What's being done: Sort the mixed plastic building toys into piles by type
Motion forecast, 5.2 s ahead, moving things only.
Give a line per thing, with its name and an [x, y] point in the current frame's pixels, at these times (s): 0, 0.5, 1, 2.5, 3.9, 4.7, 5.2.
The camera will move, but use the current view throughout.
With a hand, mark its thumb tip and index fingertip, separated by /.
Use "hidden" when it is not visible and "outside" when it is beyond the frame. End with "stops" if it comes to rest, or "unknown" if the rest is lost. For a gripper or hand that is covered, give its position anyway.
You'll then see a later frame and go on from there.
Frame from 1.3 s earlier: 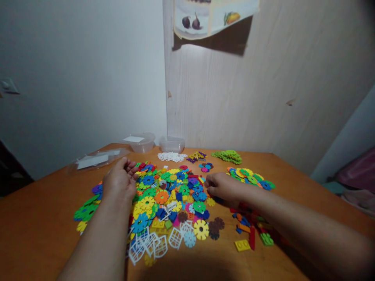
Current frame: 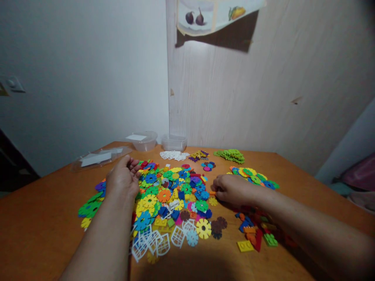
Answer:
narrow yellow brick: hidden hidden hidden [229, 200] [251, 218] stops
long red brick: hidden hidden hidden [198, 175] [197, 173] [240, 210] [239, 210]
small orange brick: [213, 194] [248, 224] hidden hidden hidden hidden hidden
right hand: [221, 194]/[217, 194] [257, 226]/[258, 231] [244, 211]/[240, 211] [238, 209]/[232, 199] [203, 178]/[206, 179] [255, 218]/[251, 219] [204, 184]/[208, 185]

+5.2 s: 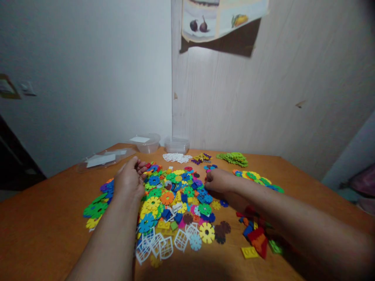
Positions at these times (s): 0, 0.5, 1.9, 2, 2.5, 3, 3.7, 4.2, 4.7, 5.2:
long red brick: [206, 186] hidden [241, 225] stops
small dark blue disc: [224, 203] [224, 203] [224, 203] [224, 203] [224, 203] [224, 203] [224, 203] [224, 203] [224, 203] [223, 193]
left hand: [139, 159]/[139, 163] [138, 159]/[140, 162] [137, 159]/[139, 163] [138, 159]/[139, 163] [139, 159]/[139, 162] [142, 157]/[141, 161] [158, 157]/[156, 165] [207, 181]/[201, 186] [223, 207]/[218, 200] [217, 193]/[217, 188]
right hand: [207, 187]/[210, 188] [213, 187]/[218, 188] [217, 190]/[216, 191] [231, 203]/[230, 205] [259, 219]/[250, 221] [293, 176]/[293, 185] [282, 180]/[283, 191] [278, 180]/[279, 191] [276, 181]/[277, 191] [275, 180]/[276, 191]

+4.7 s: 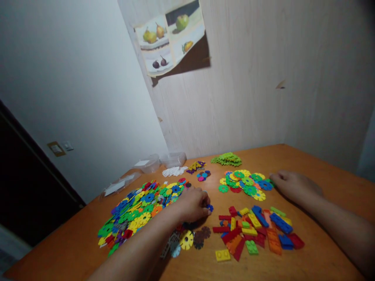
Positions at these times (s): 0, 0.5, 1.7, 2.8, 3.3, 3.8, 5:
small dark blue disc: [210, 208] [210, 199] hidden hidden hidden hidden hidden
left hand: [210, 214]/[207, 207] [206, 200]/[206, 195] [206, 198]/[203, 192] [199, 208]/[199, 202] [200, 211]/[199, 210] [200, 218]/[201, 208] [201, 175]/[196, 176]
right hand: [271, 175]/[279, 186] [271, 175]/[278, 186] [271, 175]/[277, 187] [264, 176]/[272, 188] stops

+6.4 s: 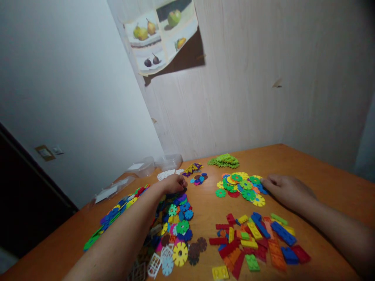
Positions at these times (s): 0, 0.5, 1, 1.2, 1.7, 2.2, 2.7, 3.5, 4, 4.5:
purple flower disc: hidden hidden hidden hidden [184, 194] [185, 193] [192, 190] [221, 190] [221, 190] hidden
left hand: [181, 191]/[183, 189] [184, 192]/[184, 188] [196, 176]/[191, 176] [190, 182]/[188, 181] [180, 206]/[186, 201] [181, 194]/[184, 194] [188, 191]/[191, 193] [200, 188]/[200, 187] [191, 196]/[192, 200] unknown

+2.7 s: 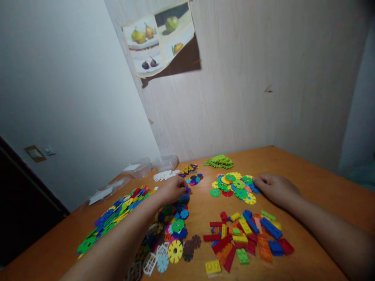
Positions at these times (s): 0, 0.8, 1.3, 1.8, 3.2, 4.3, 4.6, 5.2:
purple flower disc: [187, 190] [216, 190] [216, 190] hidden hidden hidden hidden hidden
blue flower disc: [185, 199] [185, 199] [190, 195] hidden [217, 192] hidden hidden hidden
blue flower disc: hidden hidden hidden hidden hidden [183, 203] [184, 201] [216, 190]
left hand: [184, 191]/[187, 193] [196, 188]/[195, 187] [187, 196]/[187, 200] unknown

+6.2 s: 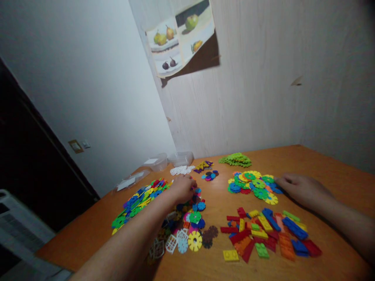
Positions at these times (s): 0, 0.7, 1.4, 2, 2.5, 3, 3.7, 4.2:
left hand: [194, 192]/[196, 189] [200, 187]/[197, 189] [205, 180]/[203, 178] [195, 197]/[197, 194] [199, 201]/[198, 198] [206, 179]/[201, 179] [195, 198]/[197, 193] [199, 179]/[197, 181]

